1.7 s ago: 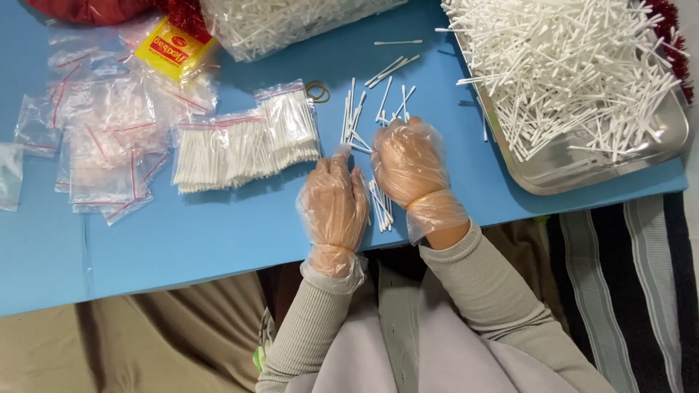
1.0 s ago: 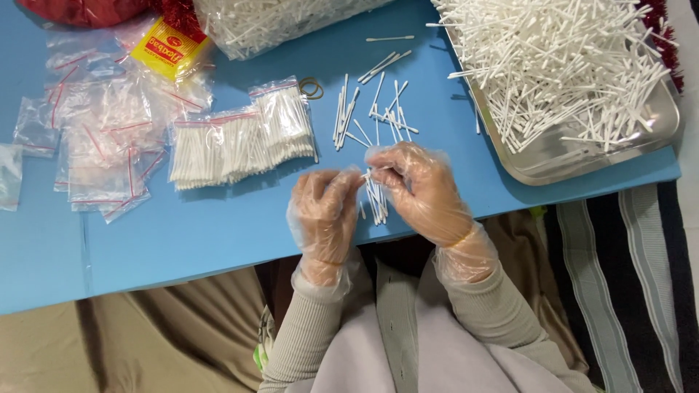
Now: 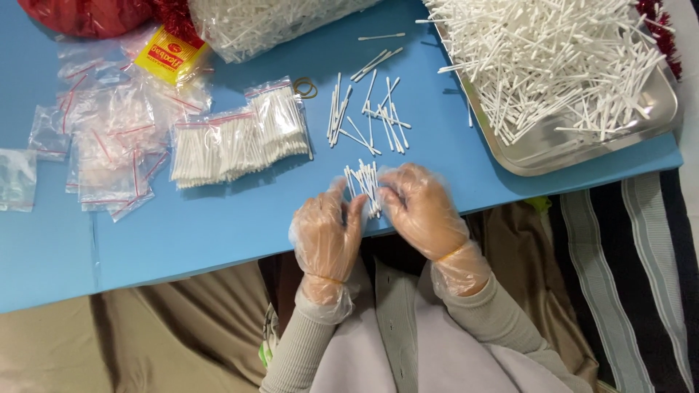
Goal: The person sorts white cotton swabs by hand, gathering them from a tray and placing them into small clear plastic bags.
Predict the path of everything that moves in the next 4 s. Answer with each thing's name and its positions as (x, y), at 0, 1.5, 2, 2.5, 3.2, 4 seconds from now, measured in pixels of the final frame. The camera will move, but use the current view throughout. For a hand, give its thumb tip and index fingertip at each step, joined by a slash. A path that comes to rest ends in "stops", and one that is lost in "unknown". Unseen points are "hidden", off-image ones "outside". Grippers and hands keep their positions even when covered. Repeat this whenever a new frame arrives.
white cotton swab: (360, 134) (361, 132) (384, 153) (380, 169) hidden hidden
left hand: (366, 195)/(344, 184) (342, 162)/(338, 148) (343, 179)/(340, 183) (349, 199)/(343, 206) (349, 163)/(342, 166) (354, 174)/(345, 167)
right hand: (378, 189)/(375, 183) (370, 141)/(361, 135) (378, 161)/(373, 151) (381, 183)/(383, 192) (363, 142)/(374, 144) (397, 162)/(397, 168)

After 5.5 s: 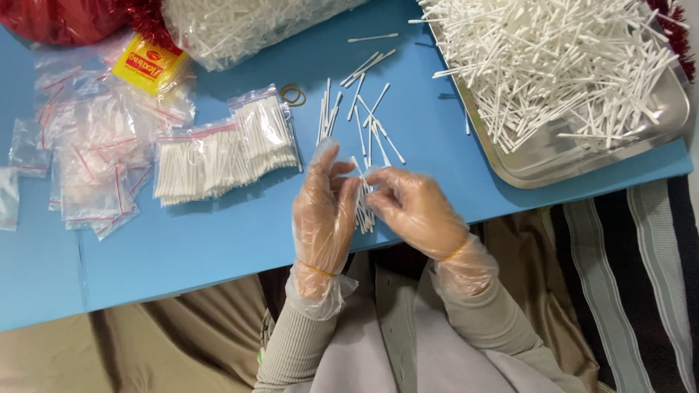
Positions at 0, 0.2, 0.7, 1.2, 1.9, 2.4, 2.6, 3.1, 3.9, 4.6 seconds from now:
bunch of white cotton swabs: (363, 205) (363, 205) (350, 199) (329, 218) (329, 218) (329, 218) (329, 218) (329, 218) (328, 199) hidden
white cotton swab: (360, 131) (360, 131) (360, 131) (360, 131) (354, 147) (349, 160) (318, 184) hidden hidden hidden
left hand: (355, 178)/(337, 146) (334, 187)/(322, 170) (365, 219)/(337, 184) (364, 181)/(342, 158) (368, 129)/(374, 107) (349, 165)/(347, 178) (321, 190)/(318, 206) (347, 202)/(328, 193) (344, 203)/(327, 188) (379, 159)/(363, 137)
right hand: (371, 197)/(361, 186) (375, 195)/(372, 182) (358, 203)/(362, 192) (390, 141)/(387, 137) (388, 127)/(389, 134) (388, 145)/(383, 139) (405, 141)/(405, 140) (397, 147)/(400, 148) (362, 199)/(359, 187) (410, 141)/(419, 143)

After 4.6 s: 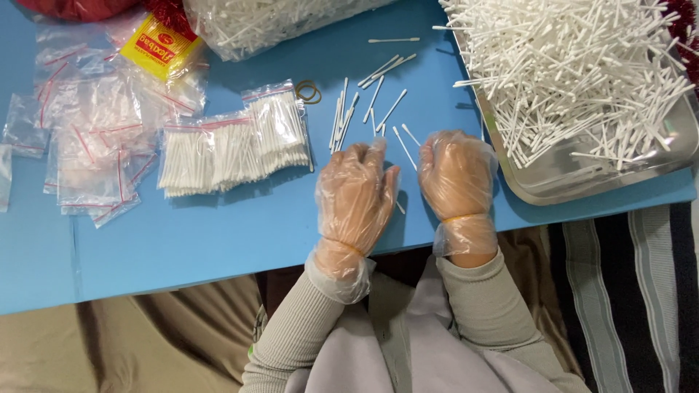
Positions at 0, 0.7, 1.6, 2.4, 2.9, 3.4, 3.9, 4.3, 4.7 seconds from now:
white cotton swab: (417, 143) (403, 176) hidden hidden hidden hidden hidden hidden hidden
white cotton swab: (405, 148) (405, 148) (405, 148) (401, 143) (399, 183) hidden hidden hidden hidden
white cotton swab: (382, 149) (382, 149) (382, 149) (382, 149) (382, 149) (382, 149) (391, 149) (401, 138) (420, 162)
left hand: (397, 167)/(382, 143) (396, 183)/(402, 175) (363, 205)/(342, 196) (393, 168)/(374, 150) (376, 201)/(364, 186) (374, 201)/(361, 190) (372, 168)/(364, 165) (382, 153)/(370, 154) (406, 167)/(389, 171)
right hand: (425, 149)/(434, 152) (408, 176)/(404, 177) (378, 204)/(372, 195) (411, 151)/(413, 160) (392, 209)/(388, 202) (388, 202)/(382, 200) (400, 187)/(398, 185) (409, 171)/(406, 159) (412, 159)/(415, 161)

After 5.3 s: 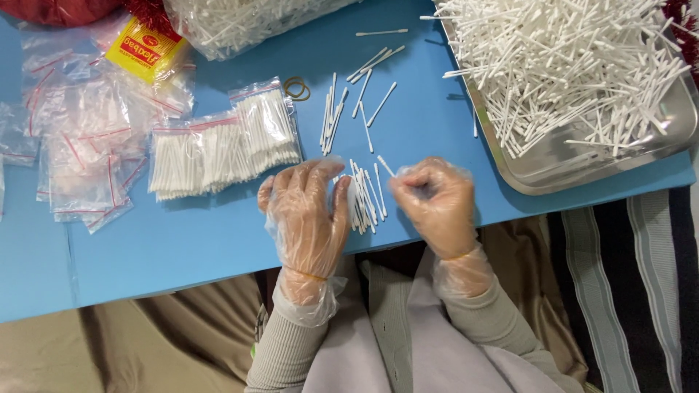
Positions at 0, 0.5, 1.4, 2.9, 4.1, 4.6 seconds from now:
white cotton swab: (391, 172) (378, 200) (378, 200) hidden hidden hidden
white cotton swab: (366, 127) (366, 127) (371, 153) hidden hidden hidden
left hand: (349, 175)/(342, 167) (347, 168)/(335, 164) (347, 184)/(339, 175) (384, 237)/(340, 179) (225, 248)/(201, 228) (117, 229)/(93, 225)
right hand: (385, 180)/(404, 188) (384, 159)/(388, 155) (401, 149)/(395, 148) (393, 171)/(362, 148) (239, 233)/(222, 218) (171, 254)/(169, 223)

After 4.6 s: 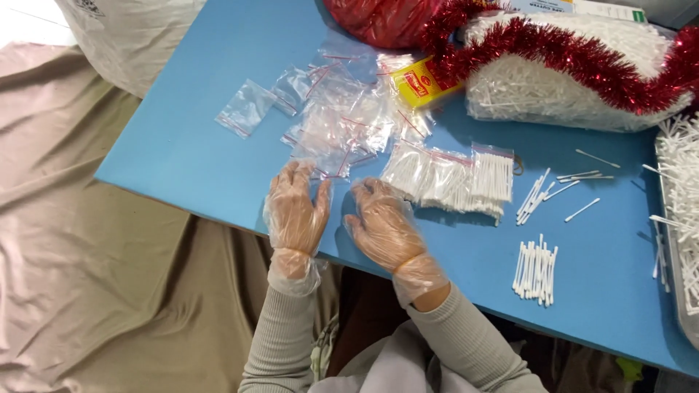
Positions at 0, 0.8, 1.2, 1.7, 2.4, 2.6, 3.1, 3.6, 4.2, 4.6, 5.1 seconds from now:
small clear zip bag: hidden (318, 152) (325, 166) (438, 221) (552, 244) (611, 257) (605, 253) (607, 255) (586, 250) (569, 254) (562, 259)
small clear zip bag: (328, 162) (318, 136) (325, 150) (362, 179) stops
left hand: (328, 180)/(310, 168) (318, 158)/(302, 138) (317, 167)/(311, 170) (427, 236)/(427, 244) (559, 294)/(565, 267) (581, 295)/(591, 274) (581, 283)/(591, 269) (587, 280)/(589, 267) (575, 273)/(586, 265) (566, 271)/(568, 264) (568, 271)/(561, 268)
right hand: (346, 219)/(351, 193) (309, 195)/(310, 150) (324, 212)/(328, 172) (450, 235)/(450, 232) (570, 271)/(571, 277) (592, 278)/(575, 273) (591, 270)/(585, 267) (587, 271)/(578, 274) (579, 268)/(575, 259) (581, 269)/(576, 266) (576, 270)/(573, 275)

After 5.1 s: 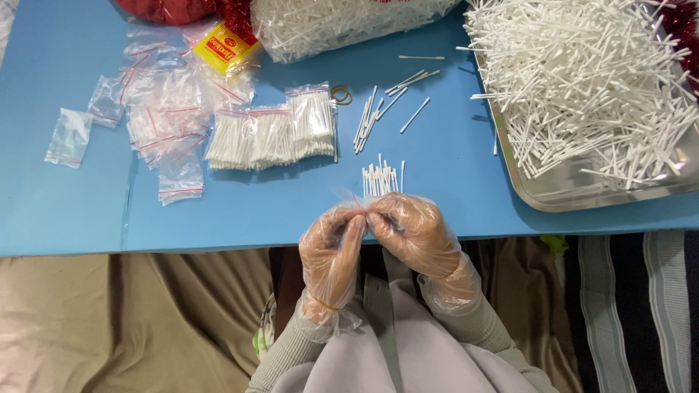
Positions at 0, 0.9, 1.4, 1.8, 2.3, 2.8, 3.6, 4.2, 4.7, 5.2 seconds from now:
small clear zip bag: (355, 204) (362, 203) (365, 207) (357, 208) (367, 207) (376, 200) (366, 197) (371, 197) (372, 200) (380, 192)
left hand: (366, 214)/(363, 213) (366, 221)/(368, 228) (375, 231)/(375, 247) (373, 233)/(369, 235) (372, 226)/(385, 241) (381, 229)/(379, 222) (371, 226)/(371, 222) (374, 228)/(377, 225) (366, 221)/(379, 227) (383, 231)/(380, 223)
right hand: (364, 211)/(366, 216) (372, 223)/(366, 223) (374, 229)/(375, 233) (377, 236)/(370, 234) (374, 237)/(373, 235) (377, 225)/(378, 222) (375, 221)/(370, 220) (377, 227)/(375, 226) (380, 234)/(380, 238) (378, 228)/(374, 225)

